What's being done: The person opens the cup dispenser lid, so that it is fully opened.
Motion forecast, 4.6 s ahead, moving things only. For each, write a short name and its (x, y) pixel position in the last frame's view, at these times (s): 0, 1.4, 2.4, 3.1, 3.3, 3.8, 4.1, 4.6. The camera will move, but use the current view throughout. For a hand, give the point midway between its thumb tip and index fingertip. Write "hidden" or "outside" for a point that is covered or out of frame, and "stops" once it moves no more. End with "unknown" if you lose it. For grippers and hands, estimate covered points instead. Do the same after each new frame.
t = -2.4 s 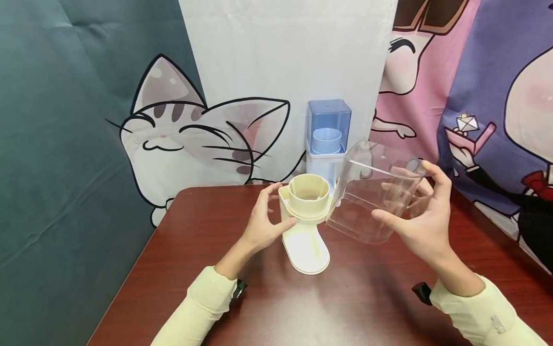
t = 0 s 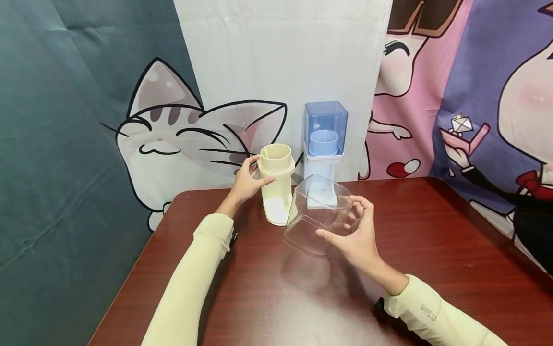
clear plastic dispenser lid: (318, 215) (313, 217) (304, 228) (298, 229) (296, 229) (291, 233) (285, 236) (281, 232)
left hand: (265, 166) (241, 179) (240, 186) (258, 169) (264, 166) stops
right hand: (336, 216) (330, 217) (315, 223) (310, 227) (309, 227) (304, 233) (303, 235) (295, 232)

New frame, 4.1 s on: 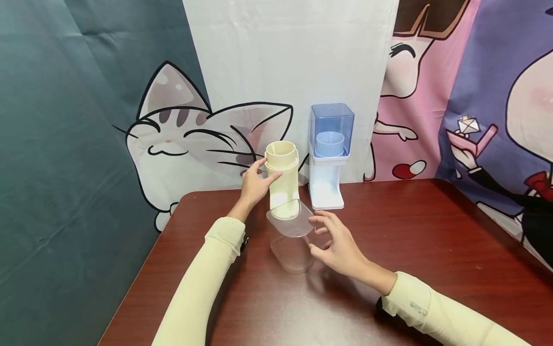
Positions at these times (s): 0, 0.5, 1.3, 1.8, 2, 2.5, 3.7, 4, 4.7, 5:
clear plastic dispenser lid: (292, 235) (288, 232) (282, 224) (281, 220) stops
left hand: (273, 164) (272, 163) (271, 164) (270, 164) (270, 164) (268, 166) (278, 182) (278, 183) (277, 187) (279, 188)
right hand: (310, 235) (302, 232) (292, 223) (292, 218) (292, 217) (296, 211) (338, 149) (335, 142) (329, 135) (328, 133)

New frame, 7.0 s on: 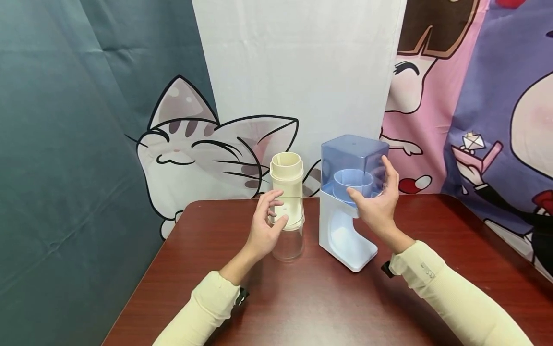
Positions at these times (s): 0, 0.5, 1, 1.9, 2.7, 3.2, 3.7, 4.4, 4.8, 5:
pale blue cup dispenser base: (347, 217) (345, 247) (329, 273) stops
translucent blue square dispenser lid: (353, 171) (351, 193) (333, 219) (332, 220) (333, 221) (333, 222) (341, 214) (334, 220) (334, 219) (342, 213)
left hand: (285, 205) (299, 217) (302, 232) (303, 251) (306, 252) (306, 256) (307, 259) (307, 260) (308, 262) (307, 257)
right hand: (366, 173) (372, 194) (361, 221) (360, 222) (355, 221) (355, 220) (360, 199) (356, 216) (360, 220) (365, 209)

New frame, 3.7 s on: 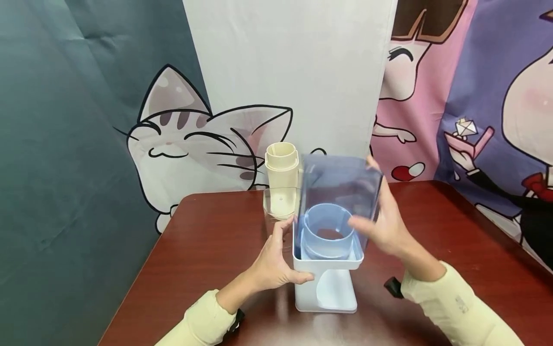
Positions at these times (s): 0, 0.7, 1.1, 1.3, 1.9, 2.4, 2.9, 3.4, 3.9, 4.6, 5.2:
pale blue cup dispenser base: (327, 263) (327, 263) (328, 263) (328, 262) (329, 258) (330, 250) (333, 241) (336, 233) (337, 225) (338, 220) (335, 211)
translucent blue square dispenser lid: (337, 204) (330, 210) (330, 209) (338, 202) (374, 186) (422, 190) (439, 201) (423, 218) (419, 222) (395, 236) (387, 237)
left hand: (304, 248) (304, 250) (305, 251) (304, 247) (305, 243) (310, 234) (312, 225) (313, 217) (313, 207) (332, 205) (330, 196)
right hand: (356, 188) (352, 204) (356, 209) (362, 197) (399, 185) (446, 196) (472, 206) (456, 223) (449, 229) (421, 239) (414, 237)

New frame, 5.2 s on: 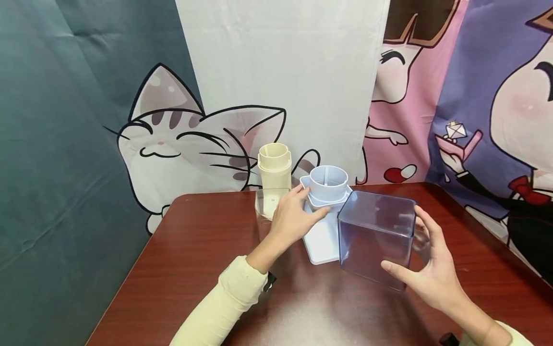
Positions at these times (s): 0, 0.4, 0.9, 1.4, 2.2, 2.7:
pale blue cup dispenser base: (326, 212) (326, 204) (327, 187) (326, 176) stops
translucent blue square dispenser lid: (377, 238) (369, 238) (352, 241) (339, 232) (335, 231) (332, 229)
left hand: (321, 197) (322, 191) (321, 171) (319, 164) (310, 169) (284, 197)
right hand: (402, 238) (394, 236) (367, 237) (348, 225) (341, 225) (337, 223)

